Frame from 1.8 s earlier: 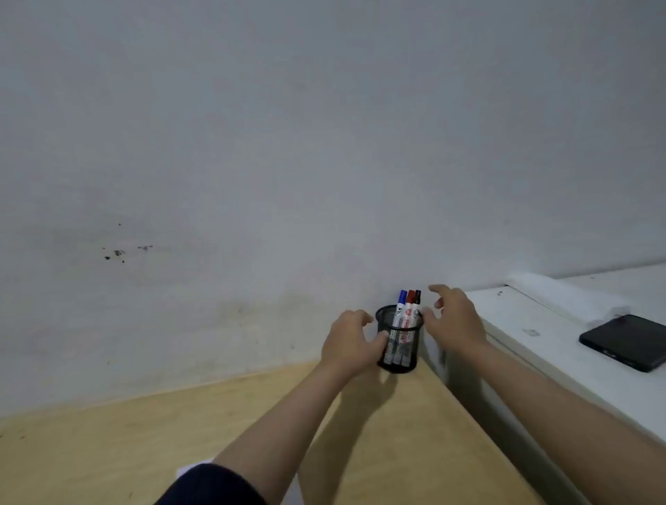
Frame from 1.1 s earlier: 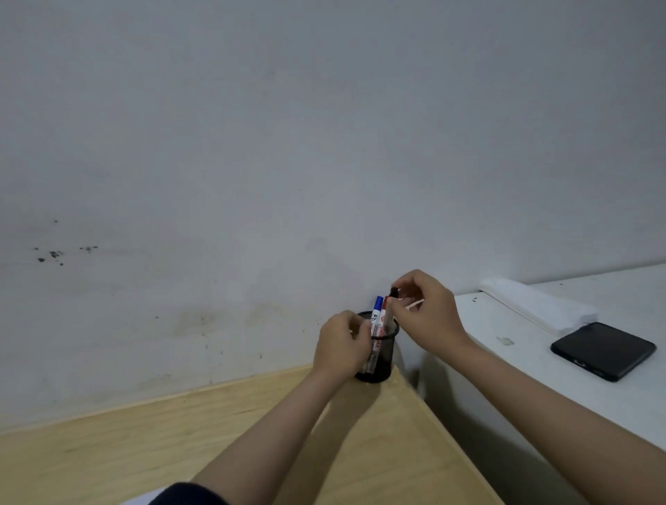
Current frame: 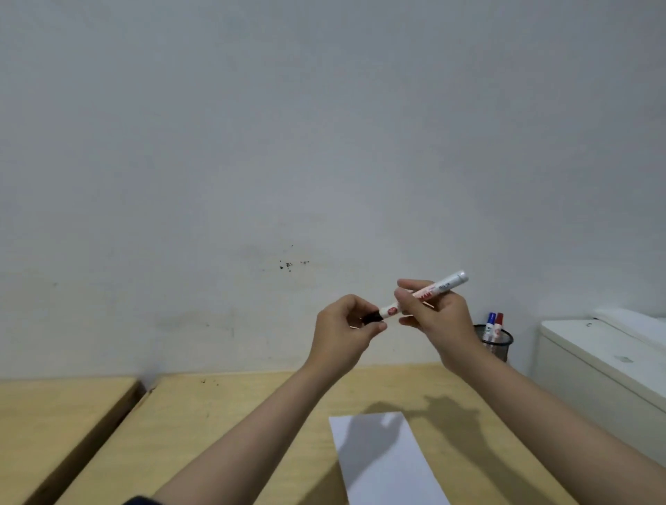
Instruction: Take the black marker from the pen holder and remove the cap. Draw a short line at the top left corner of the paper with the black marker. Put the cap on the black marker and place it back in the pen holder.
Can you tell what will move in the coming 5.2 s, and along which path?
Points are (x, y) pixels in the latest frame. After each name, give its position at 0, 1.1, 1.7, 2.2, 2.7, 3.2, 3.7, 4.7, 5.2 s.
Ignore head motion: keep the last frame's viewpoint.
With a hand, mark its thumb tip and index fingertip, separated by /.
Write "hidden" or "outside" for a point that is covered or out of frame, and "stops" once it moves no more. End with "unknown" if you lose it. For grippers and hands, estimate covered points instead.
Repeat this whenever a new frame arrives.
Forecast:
black whiteboard marker: (419, 297) (452, 350) (419, 366) (373, 390) (362, 403) (359, 403) (368, 401) (448, 398) (472, 396)
black marker cap: (371, 318) (358, 381) (353, 392) (353, 392) (353, 392) (353, 392) (353, 392) (390, 378) (415, 378)
left hand: (384, 323)/(378, 315) (356, 390)/(360, 374) (346, 394)/(341, 387) (351, 448)/(337, 440) (343, 460)/(333, 443) (344, 461)/(333, 442) (345, 461)/(334, 442) (384, 376)/(387, 374) (410, 375)/(415, 375)
right hand: (396, 293)/(396, 284) (422, 362)/(425, 352) (391, 374)/(397, 373) (340, 391)/(349, 395) (333, 402)/(350, 409) (332, 407)/(347, 412) (339, 399)/(352, 405) (416, 390)/(416, 380) (434, 391)/(436, 381)

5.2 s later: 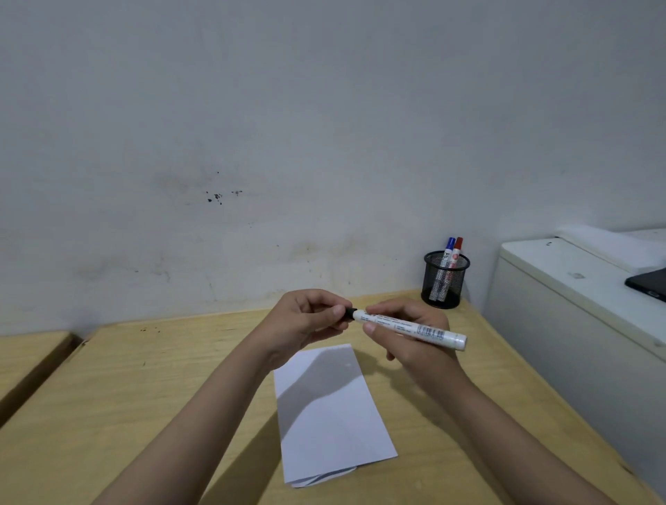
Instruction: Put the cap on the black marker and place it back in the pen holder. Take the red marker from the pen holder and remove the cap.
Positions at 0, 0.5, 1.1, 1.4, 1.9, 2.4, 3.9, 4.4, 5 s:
black whiteboard marker: (407, 328) (423, 307) (430, 282) (487, 220) (457, 266) stops
black marker cap: (349, 313) (359, 293) (422, 268) (507, 187) (464, 245) (457, 242) stops
red whiteboard marker: (452, 268) (452, 268) (452, 268) (452, 268) (452, 268) (448, 261) (417, 269) (416, 288) (372, 314)
red marker cap: (459, 243) (459, 243) (459, 243) (459, 243) (459, 243) (451, 240) (352, 296) (291, 310) (263, 346)
left hand: (343, 310)/(350, 310) (356, 291)/(359, 287) (425, 254)/(418, 253) (447, 245)/(435, 240) (454, 258)/(438, 257) (445, 255)/(434, 264) (358, 303)/(354, 300) (293, 315)/(298, 302) (263, 357)/(259, 331)
right hand: (366, 326)/(367, 315) (377, 309)/(377, 285) (427, 286)/(435, 251) (494, 204)/(513, 177) (451, 264)/(462, 231) (443, 245)/(446, 236) (373, 288)/(370, 281) (376, 302)/(371, 285) (341, 325)/(337, 315)

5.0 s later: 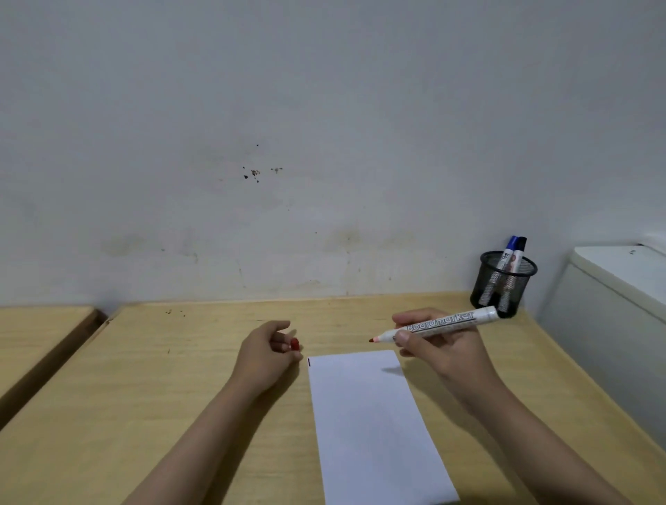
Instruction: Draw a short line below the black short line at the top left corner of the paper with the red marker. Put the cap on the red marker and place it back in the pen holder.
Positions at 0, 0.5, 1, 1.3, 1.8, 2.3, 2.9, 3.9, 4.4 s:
red whiteboard marker: (434, 326) (363, 334) (341, 343) (342, 344) (343, 340) (361, 335) (388, 334) (497, 390) (510, 365)
red marker cap: (295, 344) (305, 356) (305, 356) (305, 356) (305, 356) (305, 356) (303, 346) (393, 349) (412, 333)
left hand: (295, 356)/(291, 326) (325, 394)/(314, 379) (320, 400)/(313, 381) (319, 397)/(313, 379) (321, 397)/(312, 377) (318, 392)/(310, 383) (301, 345)/(318, 334) (392, 340)/(391, 340) (405, 324)/(403, 326)
right hand: (395, 335)/(393, 324) (334, 334)/(337, 339) (310, 342)/(325, 351) (316, 344)/(327, 354) (315, 346)/(328, 352) (331, 321)/(341, 332) (351, 311)/(354, 318) (404, 361)/(416, 355) (420, 357)/(418, 326)

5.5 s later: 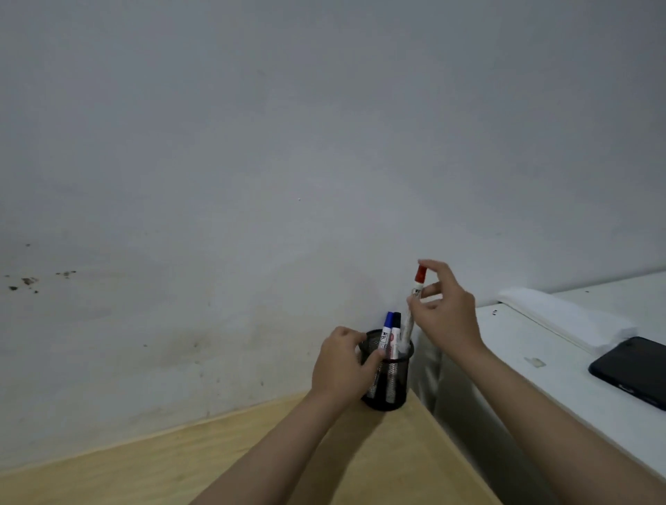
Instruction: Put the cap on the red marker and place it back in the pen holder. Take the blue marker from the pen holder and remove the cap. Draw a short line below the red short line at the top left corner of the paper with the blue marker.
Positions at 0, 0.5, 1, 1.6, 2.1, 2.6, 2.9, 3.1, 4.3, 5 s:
red whiteboard marker: (412, 309) (392, 355) stops
red marker cap: (420, 274) (399, 321) stops
blue whiteboard marker: (382, 351) (382, 351) (380, 349) (359, 367) (371, 440) outside outside outside outside outside
blue marker cap: (389, 319) (389, 319) (386, 320) (361, 407) (294, 490) outside outside outside outside outside
left hand: (382, 345)/(367, 332) (383, 346)/(367, 337) (382, 347)/(368, 345) (363, 393)/(371, 398) outside outside outside outside outside outside
right hand: (413, 296)/(418, 263) (389, 328)/(393, 310) (381, 325)/(387, 319) (365, 455)/(384, 418) (319, 447)/(316, 451) outside outside outside outside outside

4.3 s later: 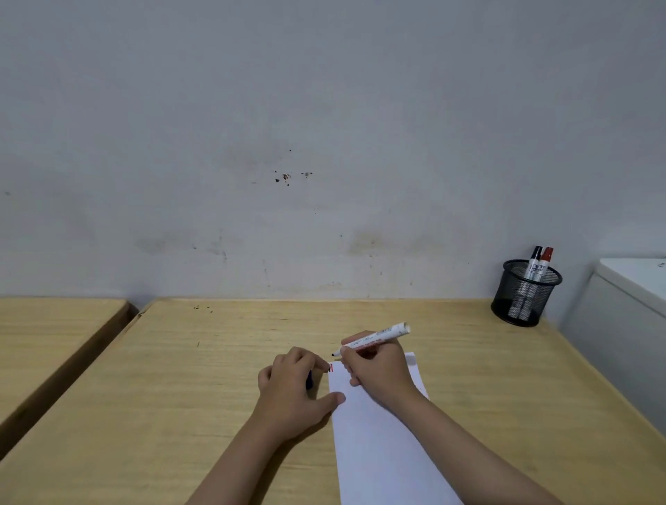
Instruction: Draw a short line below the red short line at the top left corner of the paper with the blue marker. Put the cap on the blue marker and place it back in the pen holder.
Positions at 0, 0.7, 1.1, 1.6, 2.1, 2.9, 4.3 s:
blue whiteboard marker: (371, 340) (372, 339) (373, 339) (381, 341) (381, 346) (416, 293) (555, 275)
blue marker cap: (309, 381) (311, 374) (312, 375) (304, 366) (321, 349) (358, 294) (568, 245)
left hand: (346, 391)/(332, 365) (348, 385)/(335, 358) (348, 384)/(335, 358) (316, 367)/(322, 365) (320, 348)/(324, 345) (355, 293)/(355, 291) (547, 264)/(523, 258)
right hand: (344, 352)/(343, 351) (349, 352)/(347, 354) (350, 356)/(353, 361) (349, 347)/(347, 343) (340, 348)/(337, 341) (365, 320)/(358, 333) (557, 267)/(561, 239)

